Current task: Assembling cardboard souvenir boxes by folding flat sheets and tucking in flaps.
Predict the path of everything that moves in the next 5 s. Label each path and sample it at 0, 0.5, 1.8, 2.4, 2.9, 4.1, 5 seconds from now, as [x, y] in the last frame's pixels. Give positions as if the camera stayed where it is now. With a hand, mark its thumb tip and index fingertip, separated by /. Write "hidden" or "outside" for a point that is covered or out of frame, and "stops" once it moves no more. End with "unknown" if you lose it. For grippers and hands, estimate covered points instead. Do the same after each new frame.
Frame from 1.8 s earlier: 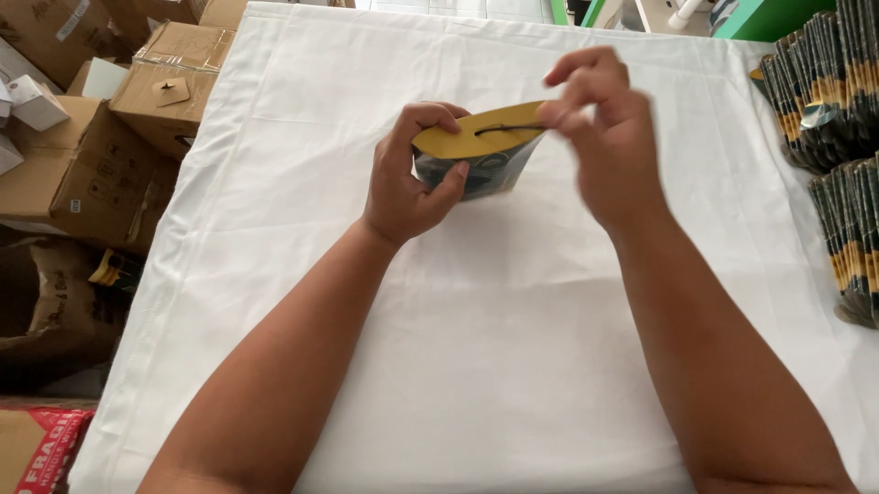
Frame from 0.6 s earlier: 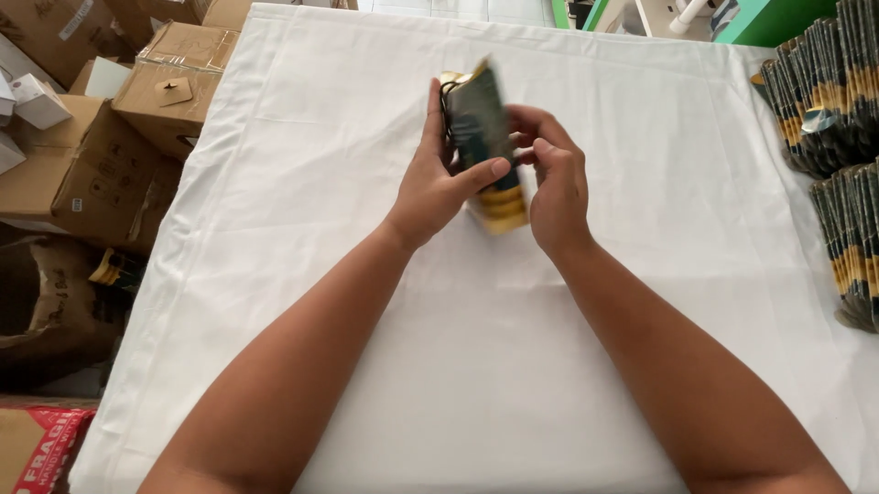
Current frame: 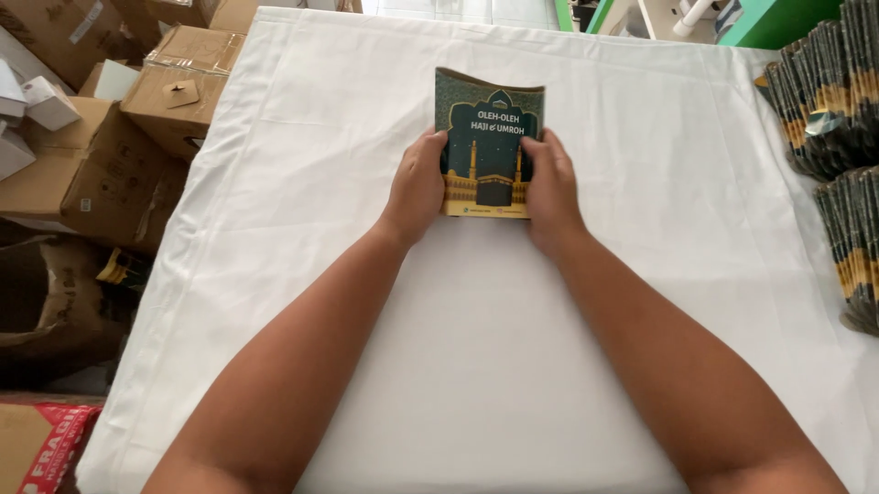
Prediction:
green and yellow souvenir box: [488, 145] [499, 161] hidden hidden hidden hidden hidden
green and yellow souvenir box: hidden hidden hidden hidden hidden [529, 115] [467, 169]
left hand: [448, 135]/[474, 122] [498, 180]/[465, 128] [90, 185]/[69, 169] [401, 205]/[388, 163] [388, 201]/[371, 162] [416, 147]/[446, 150] [398, 128]/[396, 162]
right hand: [526, 133]/[533, 128] [550, 120]/[510, 126] [541, 161]/[526, 158] [478, 129]/[443, 140] [777, 91]/[807, 64] [584, 110]/[576, 85] [496, 157]/[493, 139]

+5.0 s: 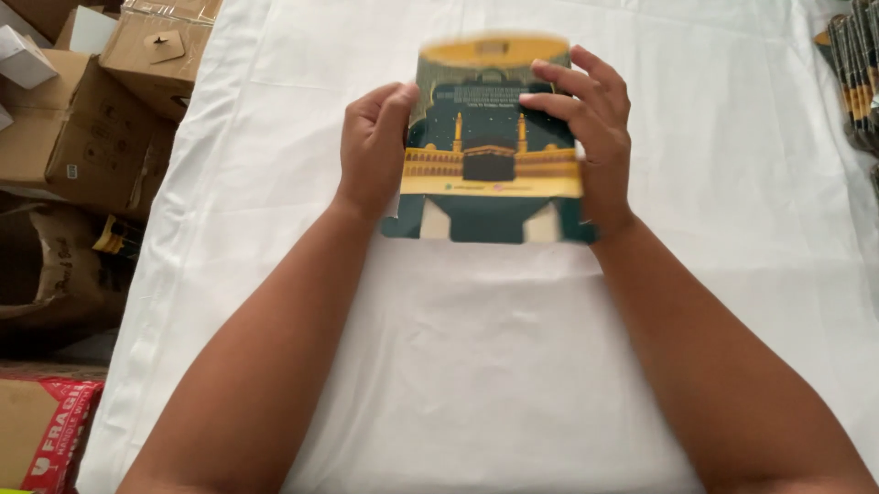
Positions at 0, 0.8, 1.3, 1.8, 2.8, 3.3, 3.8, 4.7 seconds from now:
green and yellow souvenir box: [489, 140] [486, 99] [518, 114] [527, 136] [503, 118] [509, 126] [520, 137] [520, 136]
left hand: [408, 88]/[405, 130] [431, 105]/[447, 80] [469, 148]/[446, 71] [494, 216]/[498, 68] [511, 182]/[449, 67] [472, 142]/[494, 119] [466, 129]/[488, 116] [479, 139]/[510, 99]
right hand: [526, 126]/[523, 104] [538, 123]/[521, 99] [536, 143]/[547, 100] [497, 207]/[477, 154] [535, 147]/[540, 83] [530, 160]/[533, 104] [569, 152]/[577, 121] [538, 176]/[590, 117]

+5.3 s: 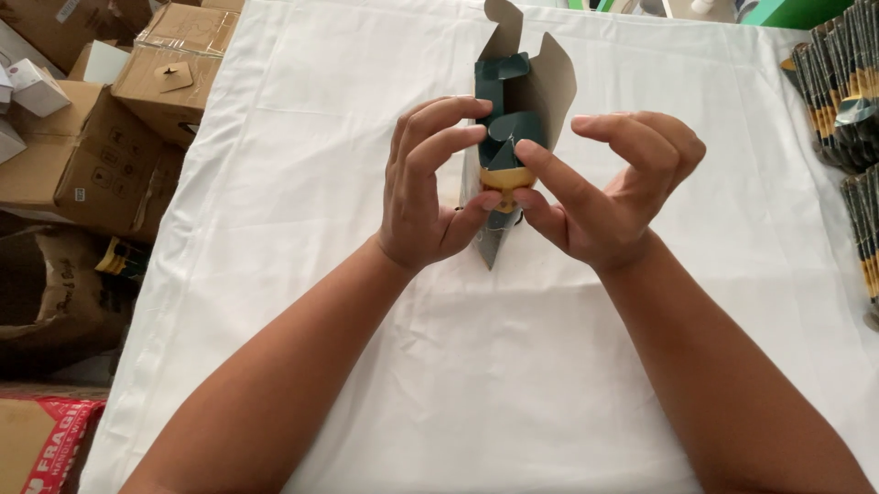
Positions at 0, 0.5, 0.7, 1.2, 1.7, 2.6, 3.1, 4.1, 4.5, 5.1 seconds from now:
green and yellow souvenir box: [511, 144] [509, 144] [512, 145] [491, 139] [511, 137] [517, 143] [509, 143] [517, 115] [522, 129] [522, 129]
left hand: [489, 193]/[482, 138] [464, 179]/[479, 168] [474, 176]/[485, 166] [432, 144]/[410, 76] [488, 198]/[494, 112] [504, 193]/[486, 140] [492, 189]/[495, 171] [459, 136]/[462, 116] [485, 156]/[490, 119] [488, 159]/[494, 118]
right hand: [525, 193]/[521, 147] [524, 184]/[502, 173] [529, 184]/[523, 171] [538, 158]/[565, 136] [539, 133]/[527, 127] [553, 157]/[557, 144] [527, 186]/[517, 176] [535, 134]/[538, 97] [516, 134]/[520, 129] [530, 127]/[534, 144]

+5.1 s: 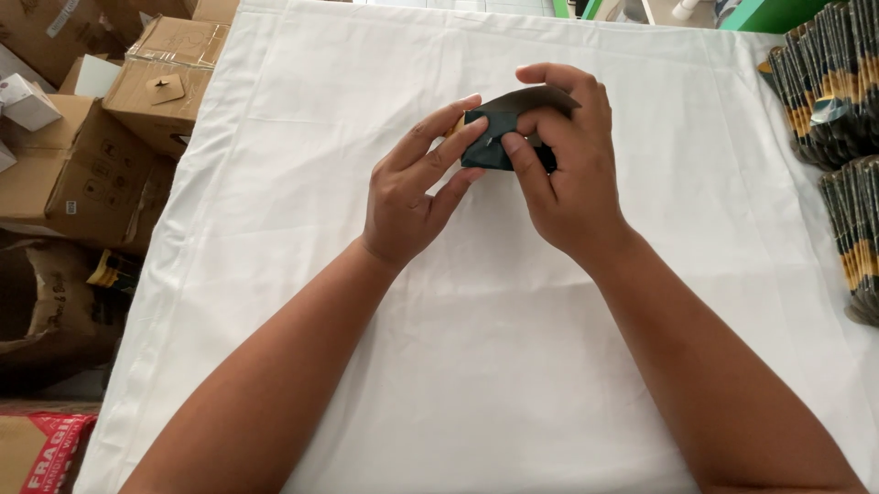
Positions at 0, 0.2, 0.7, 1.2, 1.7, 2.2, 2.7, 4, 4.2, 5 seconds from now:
green and yellow souvenir box: [508, 134] [511, 133] [501, 145] [467, 127] [473, 129] [467, 143] [471, 148] [475, 148] [475, 149] [482, 141]
left hand: [477, 164]/[480, 124] [477, 163]/[483, 126] [482, 168]/[476, 137] [420, 133]/[432, 112] [424, 149]/[451, 89] [474, 159]/[472, 138] [490, 156]/[474, 153] [410, 153]/[422, 120] [406, 153]/[426, 114] [505, 257]/[440, 91]
right hand: [515, 132]/[520, 149] [512, 142]/[523, 158] [497, 150]/[500, 166] [539, 129]/[523, 99] [502, 136]/[507, 104] [498, 141]/[501, 142] [500, 160]/[502, 141] [524, 160]/[534, 117] [522, 161]/[532, 115] [511, 200]/[495, 136]

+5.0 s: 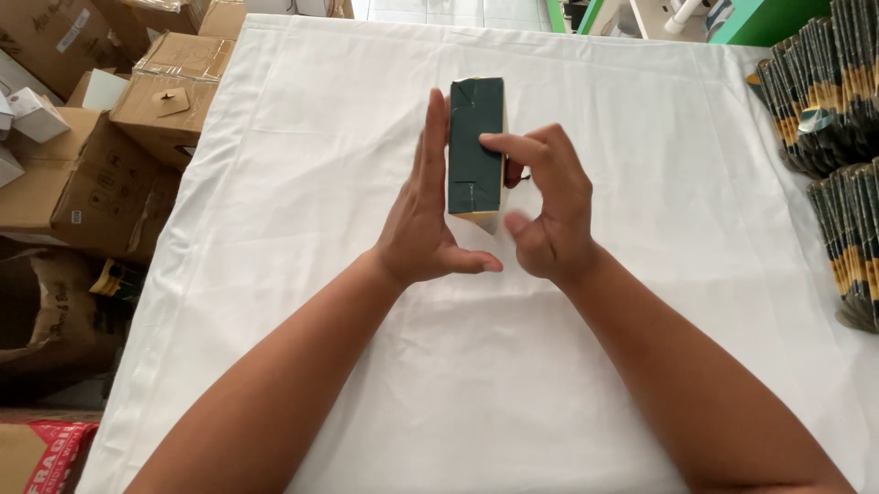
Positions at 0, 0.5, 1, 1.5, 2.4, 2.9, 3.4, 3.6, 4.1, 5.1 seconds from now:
green and yellow souvenir box: [477, 151] [490, 166] [504, 176] [469, 134] [493, 157] [489, 155] [486, 152] [485, 150] [483, 136] [472, 167]
left hand: [500, 262]/[437, 105] [500, 242]/[477, 171] [509, 252]/[494, 174] [483, 192]/[458, 129] [501, 223]/[473, 172] [501, 221]/[469, 169] [499, 220]/[468, 165] [504, 209]/[467, 163] [464, 178]/[408, 88] [419, 178]/[436, 174]
right hand: [504, 207]/[490, 146] [516, 173]/[511, 104] [547, 124]/[527, 110] [501, 160]/[494, 104] [507, 147]/[517, 110] [501, 150]/[502, 121] [494, 153]/[491, 121] [481, 167]/[485, 113] [511, 166]/[534, 94] [495, 188]/[495, 173]

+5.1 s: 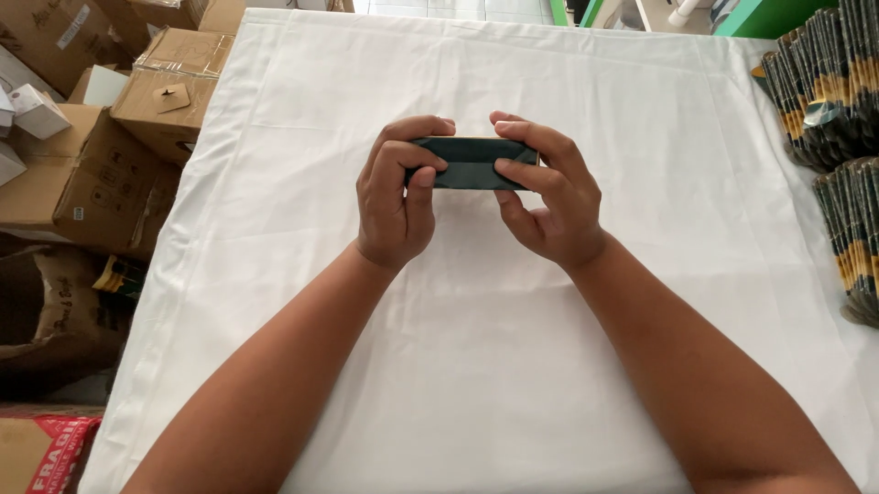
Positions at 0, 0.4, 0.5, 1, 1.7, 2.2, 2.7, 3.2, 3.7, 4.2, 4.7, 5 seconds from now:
green and yellow souvenir box: [472, 162] [475, 145] [469, 141] [493, 95] [463, 136] [470, 140] [466, 137] [485, 147] [480, 169] [478, 171] [489, 173] [489, 171]
left hand: [418, 174]/[436, 170] [478, 170]/[451, 137] [468, 160]/[434, 113] [407, 126]/[403, 96] [498, 194]/[405, 84] [503, 191]/[406, 94] [503, 190]/[401, 97] [514, 197]/[418, 100] [459, 160]/[452, 111] [452, 163]/[448, 136] [453, 170]/[457, 155] [451, 162]/[451, 152]
right hand: [496, 184]/[495, 169] [501, 181]/[505, 152] [496, 195]/[512, 174] [458, 201]/[445, 188] [503, 186]/[495, 123] [714, 30]/[589, 30] [521, 107]/[478, 87] [530, 139]/[533, 109] [502, 158]/[496, 140] [514, 162]/[516, 141] [513, 184]/[523, 154] [538, 159]/[557, 149]

